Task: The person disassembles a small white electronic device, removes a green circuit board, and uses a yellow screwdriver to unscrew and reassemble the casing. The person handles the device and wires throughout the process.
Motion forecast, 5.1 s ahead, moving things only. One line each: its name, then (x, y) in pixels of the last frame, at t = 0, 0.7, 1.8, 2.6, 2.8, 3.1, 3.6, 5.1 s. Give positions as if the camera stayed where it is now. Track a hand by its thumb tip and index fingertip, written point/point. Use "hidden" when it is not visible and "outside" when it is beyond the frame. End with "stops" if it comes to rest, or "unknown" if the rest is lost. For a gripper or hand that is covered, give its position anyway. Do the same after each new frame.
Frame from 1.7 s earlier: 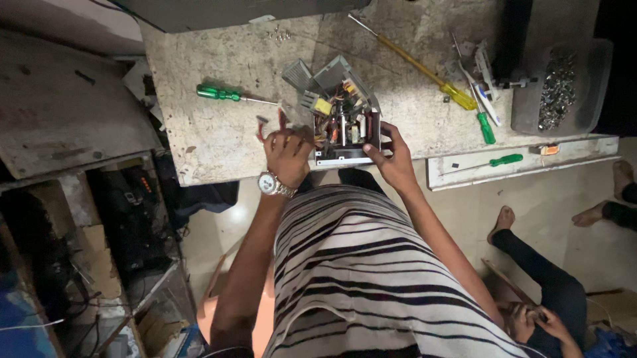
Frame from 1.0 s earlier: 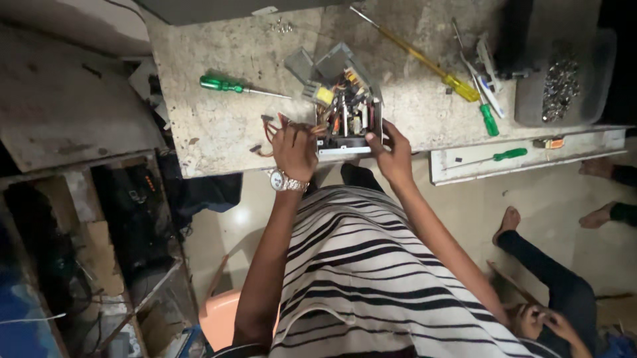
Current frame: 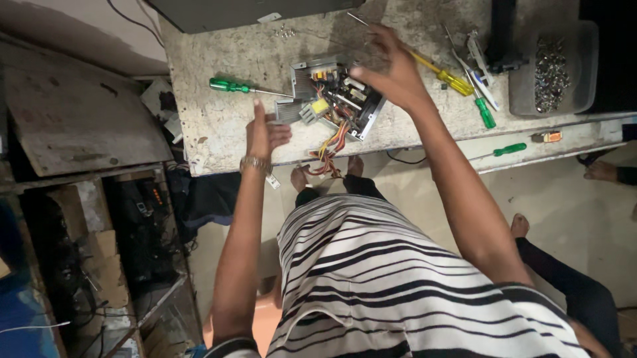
grey metal power supply unit with coloured wires: (338, 97) (336, 94) (341, 95) (340, 93) (334, 91) (343, 84) (358, 86) (363, 96)
left hand: (254, 101)/(278, 116) (287, 106)/(292, 105) (309, 121)/(297, 108) (325, 118)/(310, 110) (349, 114)/(336, 97) (356, 161)/(360, 144) (348, 131)/(330, 119) (337, 109)/(338, 102)
right hand: (355, 74)/(373, 30) (341, 99)/(337, 46) (307, 63)/(313, 62) (309, 83)/(323, 59) (325, 105)/(325, 55) (341, 118)/(361, 56) (340, 110)/(381, 65) (350, 129)/(379, 74)

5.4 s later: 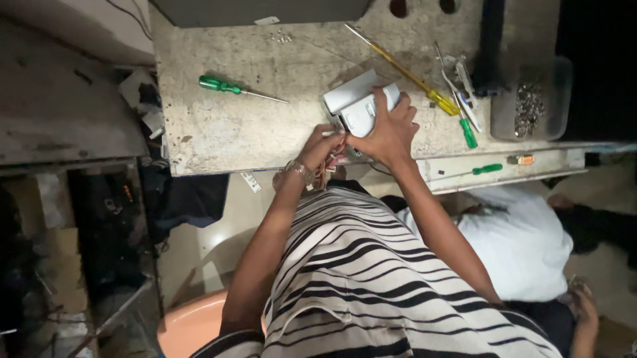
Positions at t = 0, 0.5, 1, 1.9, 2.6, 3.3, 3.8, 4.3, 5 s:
grey metal power supply unit with coloured wires: (359, 108) (349, 136) (328, 153) (329, 150) (332, 150) (331, 151) (332, 152) (331, 150) (337, 146)
left hand: (344, 128)/(340, 127) (327, 153)/(329, 166) (335, 194)/(314, 167) (310, 185)/(315, 142) (333, 193)/(305, 137) (335, 198)/(306, 141) (331, 192)/(303, 140) (333, 186)/(302, 139) (339, 134)/(331, 103)
right hand: (343, 140)/(376, 89) (351, 163)/(366, 119) (355, 185)/(357, 153) (346, 151)/(349, 117) (350, 125)/(342, 119) (353, 123)/(339, 116) (381, 133)/(353, 127) (372, 134)/(349, 140) (381, 126)/(349, 137)

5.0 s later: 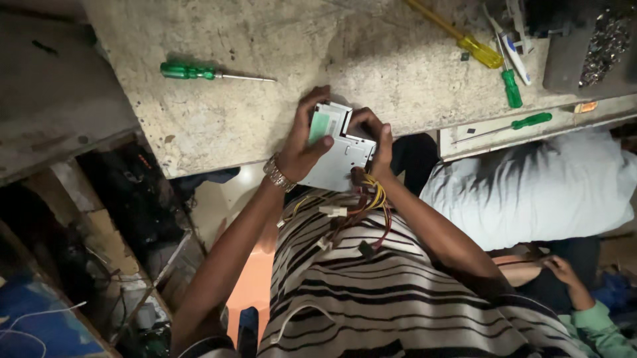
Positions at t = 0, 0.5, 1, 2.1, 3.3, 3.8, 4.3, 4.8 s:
left hand: (336, 140)/(324, 93) (339, 139)/(325, 96) (336, 136)/(325, 98) (331, 132)/(323, 92) (332, 132)/(319, 101) (333, 131)/(327, 83) (331, 127)/(326, 80) (331, 125)/(331, 95)
right hand: (389, 126)/(351, 132) (388, 134)/(350, 131) (390, 131)/(359, 125) (375, 144)/(355, 124) (367, 154)/(354, 129) (346, 117)/(343, 98) (344, 107)/(337, 91) (342, 117)/(336, 100)

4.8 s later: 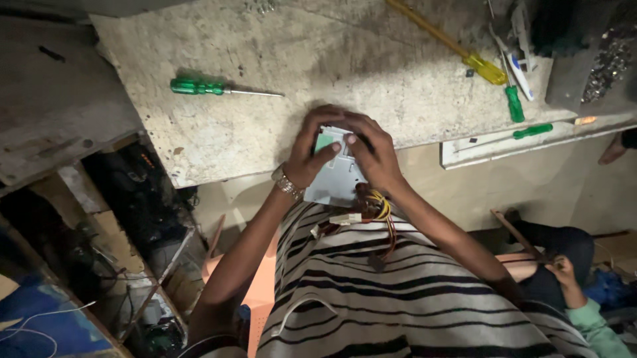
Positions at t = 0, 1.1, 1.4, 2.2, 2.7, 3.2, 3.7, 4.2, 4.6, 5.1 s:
grey metal power supply unit with coloured wires: (335, 167) (337, 167) (341, 167) (328, 164) (371, 184) (375, 177) (368, 180) (361, 181) stops
left hand: (340, 146)/(340, 117) (328, 154)/(318, 111) (329, 163)/(313, 130) (288, 151)/(317, 143) (269, 187)/(260, 172) (361, 203)/(326, 149) (356, 205)/(326, 160) (355, 204)/(316, 165) (348, 194)/(316, 167) (342, 190)/(316, 169)
right hand: (351, 139)/(345, 121) (380, 165)/(359, 132) (369, 170)/(374, 134) (354, 222)/(340, 165) (347, 180)/(364, 152) (386, 180)/(369, 135) (401, 216)/(388, 148) (373, 186)/(366, 155) (372, 173)/(368, 151) (374, 172)/(363, 153)

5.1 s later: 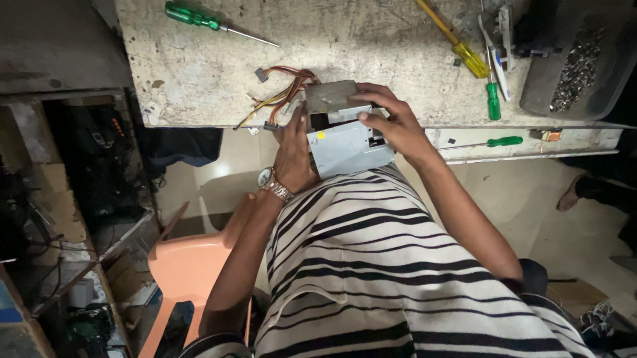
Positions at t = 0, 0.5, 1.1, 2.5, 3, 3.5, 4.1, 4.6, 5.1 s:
grey metal power supply unit with coloured wires: (344, 134) (344, 133) (350, 133) (342, 134) (341, 137) (345, 134) (353, 141) stops
left hand: (323, 152)/(301, 112) (308, 145)/(306, 106) (336, 126)/(340, 107) (340, 134)/(321, 107) (319, 122)/(315, 118) (331, 140)/(335, 121) (341, 171)/(354, 107) (342, 177)/(368, 112) (344, 171)/(375, 117)
right hand: (360, 119)/(352, 100) (365, 133)/(352, 105) (365, 132)/(354, 104) (354, 140)/(350, 104) (353, 143)/(347, 111) (361, 170)/(353, 108) (369, 177)/(373, 111) (365, 174)/(371, 143) (369, 168)/(376, 143)

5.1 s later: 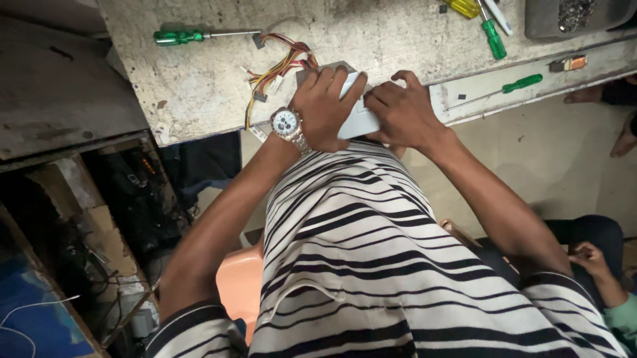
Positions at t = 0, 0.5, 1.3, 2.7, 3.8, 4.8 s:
grey metal power supply unit with coloured wires: (351, 107) (353, 105) (345, 136) (339, 135) stops
left hand: (344, 141)/(360, 75) (346, 143)/(362, 81) (324, 164)/(290, 104) (319, 142)/(295, 96) (315, 148)/(283, 126) (307, 134)/(282, 104)
right hand: (371, 133)/(371, 104) (369, 136)/(369, 100) (354, 117)/(361, 89) (364, 123)/(387, 79) (377, 122)/(392, 94) (379, 116)/(389, 88)

